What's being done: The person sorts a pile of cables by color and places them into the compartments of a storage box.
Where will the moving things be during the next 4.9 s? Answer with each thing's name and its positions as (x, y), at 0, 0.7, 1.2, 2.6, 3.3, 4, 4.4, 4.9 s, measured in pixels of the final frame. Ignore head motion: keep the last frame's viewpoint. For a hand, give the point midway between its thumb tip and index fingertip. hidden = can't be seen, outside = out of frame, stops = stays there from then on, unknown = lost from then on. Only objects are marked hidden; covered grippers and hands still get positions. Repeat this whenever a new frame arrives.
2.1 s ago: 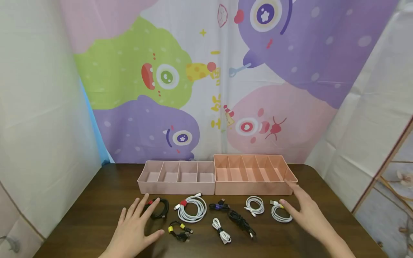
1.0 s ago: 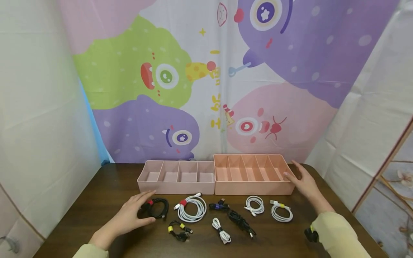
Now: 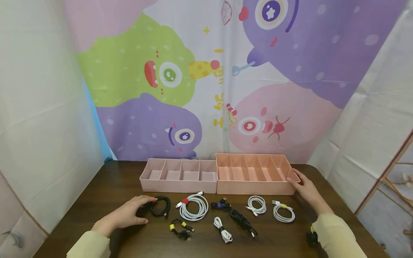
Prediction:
black cable with red tie: (159, 206) (158, 208) (158, 207) (160, 204) (156, 200) (156, 189) (154, 182) (151, 173)
left hand: (154, 205) (149, 207) (148, 206) (156, 191) (156, 187) (155, 176) (153, 171) (151, 162)

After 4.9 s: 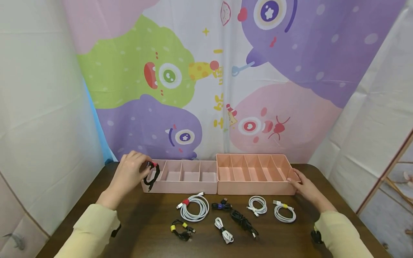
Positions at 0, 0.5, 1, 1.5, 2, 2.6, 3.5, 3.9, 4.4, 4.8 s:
black cable with red tie: (152, 174) (151, 170) (152, 166) (152, 165) (153, 169) (152, 172) stops
left hand: (152, 163) (151, 159) (152, 156) (152, 156) (152, 160) (148, 166) (146, 169) (146, 167) (150, 168) (155, 172)

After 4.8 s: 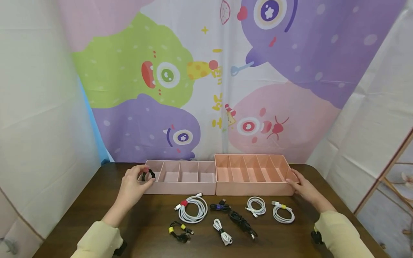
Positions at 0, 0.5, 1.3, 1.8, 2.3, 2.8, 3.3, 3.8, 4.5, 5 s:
left hand: (153, 172) (157, 179) (166, 197) (172, 208) (175, 217) (176, 223) (176, 225) (175, 226) (177, 224) (177, 219)

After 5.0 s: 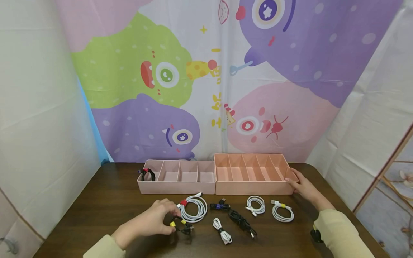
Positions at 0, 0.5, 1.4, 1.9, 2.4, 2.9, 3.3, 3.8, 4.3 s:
black cable with yellow ties: (181, 226) (182, 219) (179, 205) (177, 197) (176, 186) (175, 177) (173, 172) (168, 167) (166, 167)
left hand: (177, 219) (177, 212) (176, 200) (174, 193) (171, 183) (171, 175) (169, 170) (164, 166) (163, 165)

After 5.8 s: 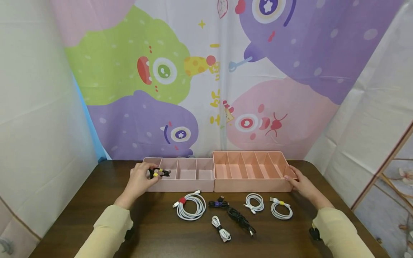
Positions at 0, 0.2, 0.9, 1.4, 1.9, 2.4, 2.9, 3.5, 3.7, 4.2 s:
black cable with yellow ties: (161, 173) (158, 174) (157, 175) (165, 177) (168, 179) stops
left hand: (159, 170) (159, 170) (160, 171) (161, 171) (161, 169) (164, 167) (168, 167) (177, 169) (180, 170) (185, 174)

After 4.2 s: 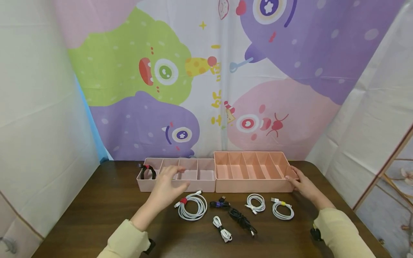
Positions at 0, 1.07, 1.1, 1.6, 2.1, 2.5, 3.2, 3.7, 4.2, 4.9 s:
left hand: (187, 174) (199, 186) (200, 186) (204, 192) (209, 196) (211, 197) (212, 202) (211, 204) (211, 203) (210, 200)

